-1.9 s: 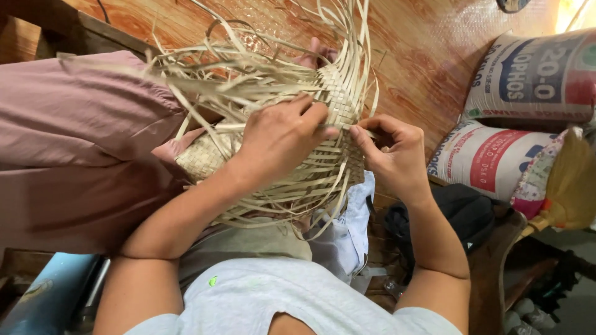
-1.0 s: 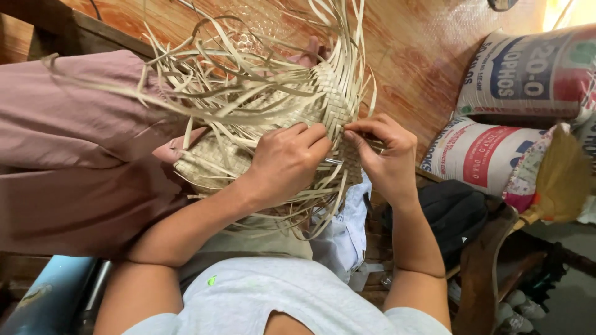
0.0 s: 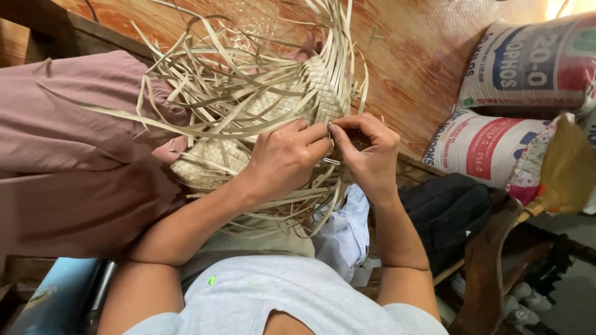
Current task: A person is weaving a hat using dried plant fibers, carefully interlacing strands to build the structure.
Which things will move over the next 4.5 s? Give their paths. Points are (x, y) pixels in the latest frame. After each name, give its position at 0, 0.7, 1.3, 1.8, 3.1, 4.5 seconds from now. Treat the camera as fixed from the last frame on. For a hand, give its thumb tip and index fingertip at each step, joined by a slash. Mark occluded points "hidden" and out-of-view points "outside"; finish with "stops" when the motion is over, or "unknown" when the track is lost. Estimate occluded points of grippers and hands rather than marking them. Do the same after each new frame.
partly woven straw hat: (275, 116) (283, 119) (290, 138) (281, 128) (295, 130) (248, 49)
left hand: (320, 140)/(318, 151) (327, 151)/(325, 152) (311, 112)/(311, 107) (196, 29)/(187, 46) outside outside
right hand: (332, 128)/(332, 125) (334, 122)/(345, 111) (331, 126)/(355, 90) (340, 123)/(357, 115) (341, 128)/(354, 101) (328, 45)/(335, 21)

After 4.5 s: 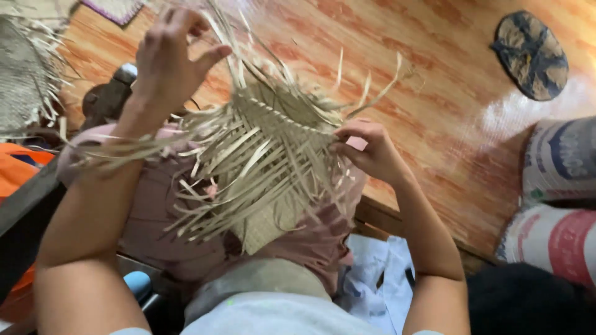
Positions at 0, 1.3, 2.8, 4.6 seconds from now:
partly woven straw hat: (277, 154) (371, 128) (372, 122) (342, 130)
left hand: (228, 51)/(204, 30) (313, 101)/(318, 102) (318, 79)/(317, 83) (324, 56)/(313, 54)
right hand: (334, 150)/(336, 137) (368, 161)/(402, 141) (446, 150)/(442, 147) (436, 158)/(425, 131)

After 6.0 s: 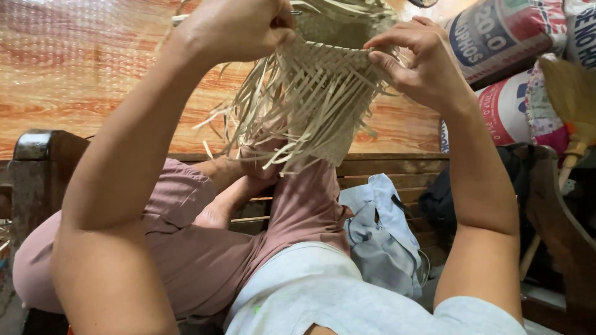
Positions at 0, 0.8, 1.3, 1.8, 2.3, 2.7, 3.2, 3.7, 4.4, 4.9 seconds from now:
partly woven straw hat: (326, 79) (326, 81) (329, 151) (348, 148) (331, 143) (303, 161) (308, 168) (309, 176) (303, 171) (298, 169)
left hand: (287, 37)/(286, 36) (352, 25)/(339, 38) (339, 139)/(346, 93) (364, 138)/(362, 118) (338, 157)/(338, 137) (261, 184)/(264, 151) (343, 147)/(335, 136) (322, 166)/(328, 166) (319, 151)/(316, 141) (311, 167)/(318, 149)
right hand: (370, 60)/(369, 50) (380, 53)/(367, 45) (379, 136)/(379, 118) (373, 121)/(379, 119) (338, 167)/(337, 159) (301, 182)/(295, 169) (336, 161)/(337, 149) (347, 161)/(343, 156) (340, 176)/(338, 159) (338, 169)/(337, 162)

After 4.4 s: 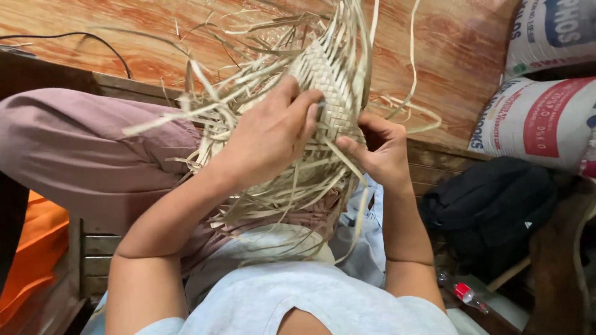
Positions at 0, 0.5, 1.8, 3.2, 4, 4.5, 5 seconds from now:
partly woven straw hat: (293, 130) (288, 127) (283, 126) (291, 115) (292, 112) (297, 113) (297, 114)
left hand: (317, 110)/(319, 94) (305, 128)/(319, 107) (308, 127)/(334, 120) (337, 122)/(335, 124) (336, 123)/(351, 118) (329, 124)/(351, 124) (332, 126)/(349, 127)
right hand: (339, 147)/(343, 125) (339, 138)/(340, 128) (345, 134)/(345, 130) (393, 67)/(402, 65) (389, 128)/(389, 112) (390, 143)/(390, 145) (388, 137)/(388, 142)

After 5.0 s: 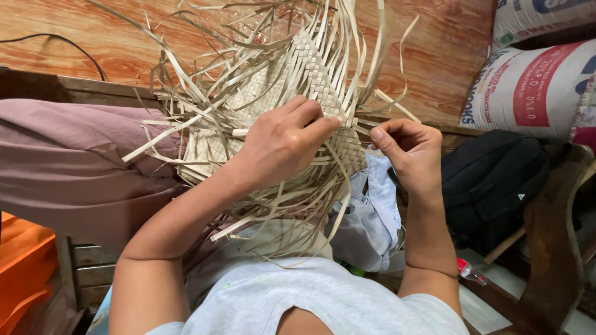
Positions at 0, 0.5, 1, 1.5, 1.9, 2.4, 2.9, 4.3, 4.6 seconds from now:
partly woven straw hat: (279, 114) (278, 113) (275, 114) (273, 116) (274, 112) (274, 112) (275, 114) (288, 131) (288, 131)
left hand: (316, 124)/(333, 125) (305, 128)/(332, 125) (298, 131)/(332, 123) (319, 141)/(319, 130) (316, 136)/(311, 131) (318, 137)/(312, 135) (331, 127)/(327, 117) (201, 116)/(190, 118) (190, 103)/(178, 106)
right hand: (374, 131)/(375, 136) (375, 128)/(375, 134) (369, 132)/(372, 138) (370, 125)/(374, 126) (366, 125)/(370, 126) (355, 126)/(360, 124) (338, 131)/(350, 120) (347, 132)/(349, 116) (343, 136)/(349, 129)

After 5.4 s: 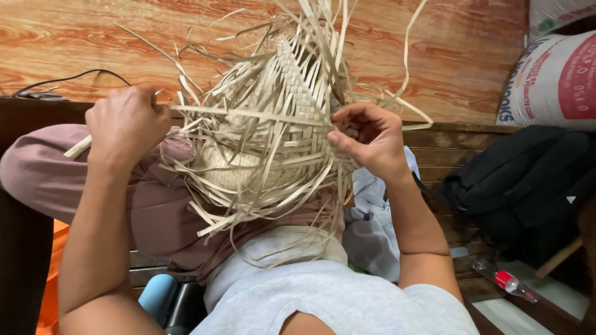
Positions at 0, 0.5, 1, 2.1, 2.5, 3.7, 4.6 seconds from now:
partly woven straw hat: (279, 135) (273, 133) (282, 130) (277, 135) (277, 137) (276, 132) (269, 129)
left hand: (154, 110)/(148, 110) (219, 111)/(218, 107) (278, 130)/(270, 123) (317, 113)/(309, 98) (287, 123)/(298, 122) (312, 124)/(318, 128) (313, 126)/(312, 124)
right hand: (332, 139)/(337, 119) (325, 116)/(325, 115) (329, 101)/(333, 115) (329, 116)/(335, 112) (332, 114)/(339, 112) (333, 126)/(343, 118) (457, 85)/(447, 82)

